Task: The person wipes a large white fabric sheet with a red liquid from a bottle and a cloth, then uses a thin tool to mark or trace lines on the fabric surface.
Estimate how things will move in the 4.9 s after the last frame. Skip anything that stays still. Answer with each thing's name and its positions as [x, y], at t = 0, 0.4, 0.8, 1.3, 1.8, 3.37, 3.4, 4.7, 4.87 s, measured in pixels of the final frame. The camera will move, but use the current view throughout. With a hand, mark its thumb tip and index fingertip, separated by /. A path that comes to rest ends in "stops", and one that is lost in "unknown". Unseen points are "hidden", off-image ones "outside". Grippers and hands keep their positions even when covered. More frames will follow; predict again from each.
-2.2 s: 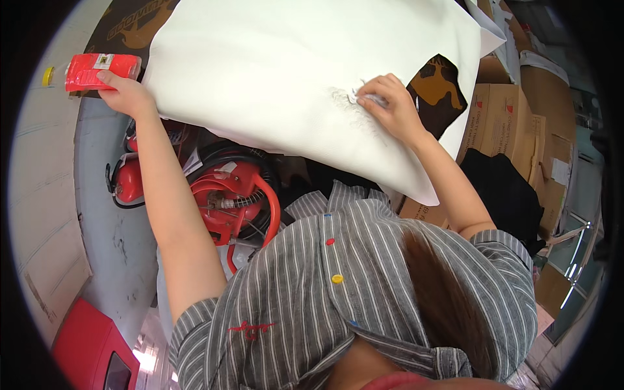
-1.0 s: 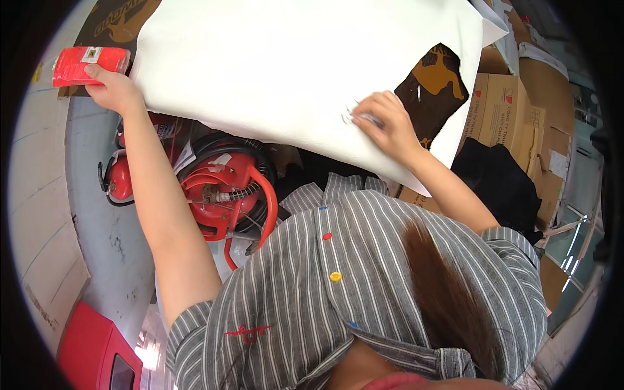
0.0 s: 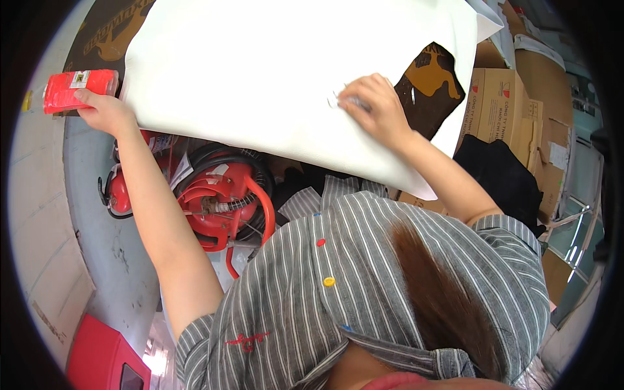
small white wiping cloth: [343, 99] [357, 78] [347, 89] [303, 80] [339, 99] [400, 119] [403, 126] [390, 134] [380, 98]
right hand: [340, 103]/[343, 100] [352, 82]/[354, 77] [342, 90]/[343, 84] [300, 87]/[299, 80] [338, 105]/[340, 99] [387, 142]/[391, 141] [388, 143]/[391, 142] [373, 150]/[376, 147] [356, 108]/[361, 110]

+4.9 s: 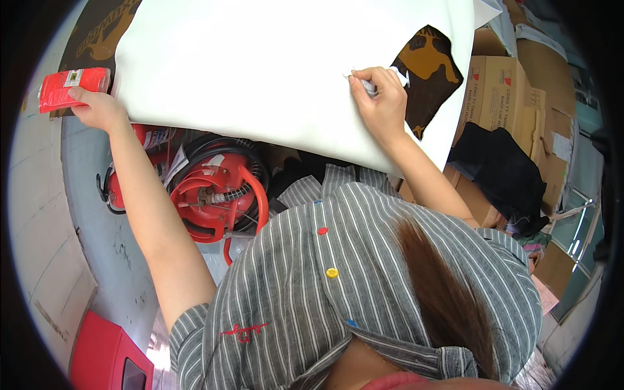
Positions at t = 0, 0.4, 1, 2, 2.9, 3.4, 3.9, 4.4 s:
small white wiping cloth: [373, 82] [308, 115] [311, 85] [311, 42] [303, 88] [374, 73] [320, 42] outside
left hand: [72, 90]/[77, 87] [71, 92]/[75, 89] [70, 92]/[74, 91] [69, 96]/[74, 91] [72, 96]/[75, 92] [72, 90]/[74, 88] [73, 92]/[76, 90] [71, 86]/[82, 74]
right hand: [349, 93]/[354, 94] [301, 118]/[308, 117] [309, 90]/[314, 89] [302, 43]/[304, 41] [305, 90]/[307, 88] [366, 83]/[369, 82] [316, 45]/[318, 44] outside

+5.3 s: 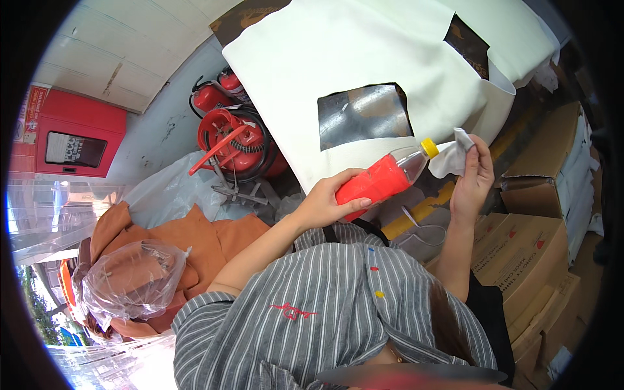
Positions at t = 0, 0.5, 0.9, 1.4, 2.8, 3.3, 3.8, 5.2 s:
plastic bottle with red label and yellow cap: [384, 178] [284, 136] [253, 107] [246, 113] [226, 170] [225, 167] [224, 170] [221, 170]
small white wiping cloth: [450, 154] [389, 133] [356, 122] [347, 76] [282, 95] [291, 70] [281, 117] [277, 94]
left hand: [369, 203]/[367, 177] [281, 156]/[270, 140] [245, 124]/[235, 103] [243, 128]/[238, 119] [229, 177]/[228, 174] [229, 176]/[228, 172] [226, 179]/[227, 175] [224, 178]/[224, 175]
right hand: [464, 147]/[457, 137] [399, 123]/[393, 116] [363, 113]/[358, 109] [341, 62]/[341, 59] [283, 96]/[285, 95] [292, 74]/[292, 70] [280, 117]/[285, 114] [279, 94]/[279, 91]

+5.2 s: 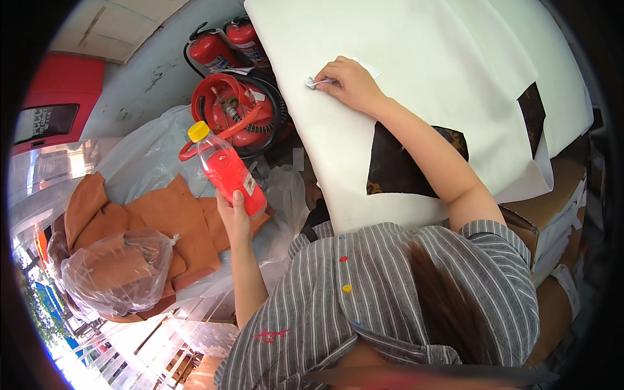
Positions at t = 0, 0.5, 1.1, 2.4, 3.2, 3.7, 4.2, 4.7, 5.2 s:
plastic bottle with red label and yellow cap: [227, 172] [226, 167] [227, 170] [230, 176] [229, 194] [293, 166] [276, 141] [238, 181] [233, 189]
small white wiping cloth: [317, 83] [369, 72] [326, 77] [374, 54] [334, 113] [369, 102] [350, 94] [323, 135] [324, 80]
left hand: [233, 188]/[229, 174] [233, 184]/[228, 169] [233, 187]/[228, 173] [238, 197]/[232, 180] [240, 212]/[229, 194] [297, 189]/[268, 168] [277, 167]/[256, 150] [243, 199]/[238, 182] [239, 208]/[235, 192]
right hand: [319, 84]/[320, 79] [370, 58]/[367, 54] [331, 78]/[330, 76] [379, 56]/[378, 53] [339, 114]/[339, 111] [373, 104]/[373, 100] [357, 96]/[358, 94] [330, 136]/[328, 132] [332, 81]/[333, 79]

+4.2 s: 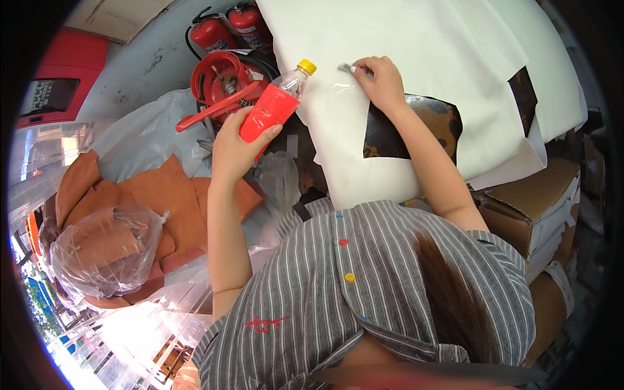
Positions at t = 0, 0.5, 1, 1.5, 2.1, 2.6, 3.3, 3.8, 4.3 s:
plastic bottle with red label and yellow cap: [276, 105] [235, 146] [229, 154] [228, 155] [233, 149] [228, 138] [215, 136] [320, 56] [366, 38]
small white wiping cloth: [349, 68] [321, 104] [324, 54] [370, 26] [318, 129] [329, 78] [335, 50] [462, 129] hidden
left hand: [276, 128]/[255, 115] [239, 162]/[234, 149] [235, 172]/[231, 159] [232, 172]/[229, 159] [236, 165]/[234, 152] [229, 156]/[227, 141] [216, 153]/[218, 138] [310, 74]/[320, 60] [362, 26]/[370, 36]
right hand: [355, 70]/[356, 69] [328, 105]/[327, 102] [332, 55]/[333, 54] [370, 32]/[370, 31] [324, 132]/[325, 128] [336, 78]/[337, 76] [345, 55]/[343, 51] [464, 130]/[466, 130] [479, 91]/[479, 92]

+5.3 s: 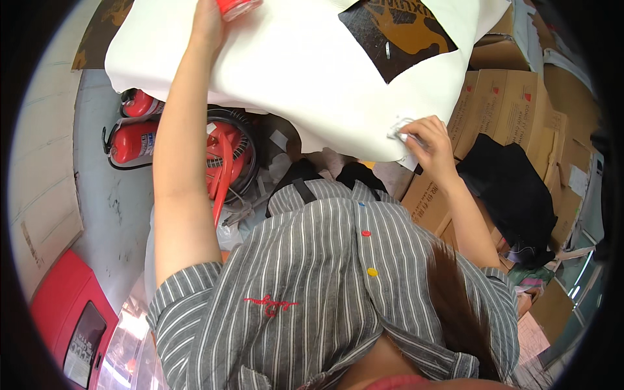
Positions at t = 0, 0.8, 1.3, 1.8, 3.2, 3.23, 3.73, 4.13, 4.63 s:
plastic bottle with red label and yellow cap: [235, 6] [246, 4] outside outside [77, 181] [78, 182] [109, 152] [270, 76] [365, 42]
small white wiping cloth: [401, 132] [407, 122] [361, 112] [387, 68] [231, 99] [239, 89] [417, 92] [413, 89] [424, 79]
large white fabric sheet with cut-outs: [302, 54] [302, 54] [302, 54] outside outside outside outside outside outside
left hand: outside outside outside outside [75, 188]/[87, 165] [75, 193]/[87, 170] [111, 155]/[108, 156] [270, 106]/[243, 80] [360, 62]/[330, 32]
right hand: [394, 133]/[394, 124] [404, 127]/[404, 120] [362, 118]/[360, 112] [382, 82]/[384, 76] [247, 110]/[245, 100] [250, 101]/[248, 91] [419, 101]/[421, 94] [414, 97]/[416, 90] [426, 88]/[427, 80]

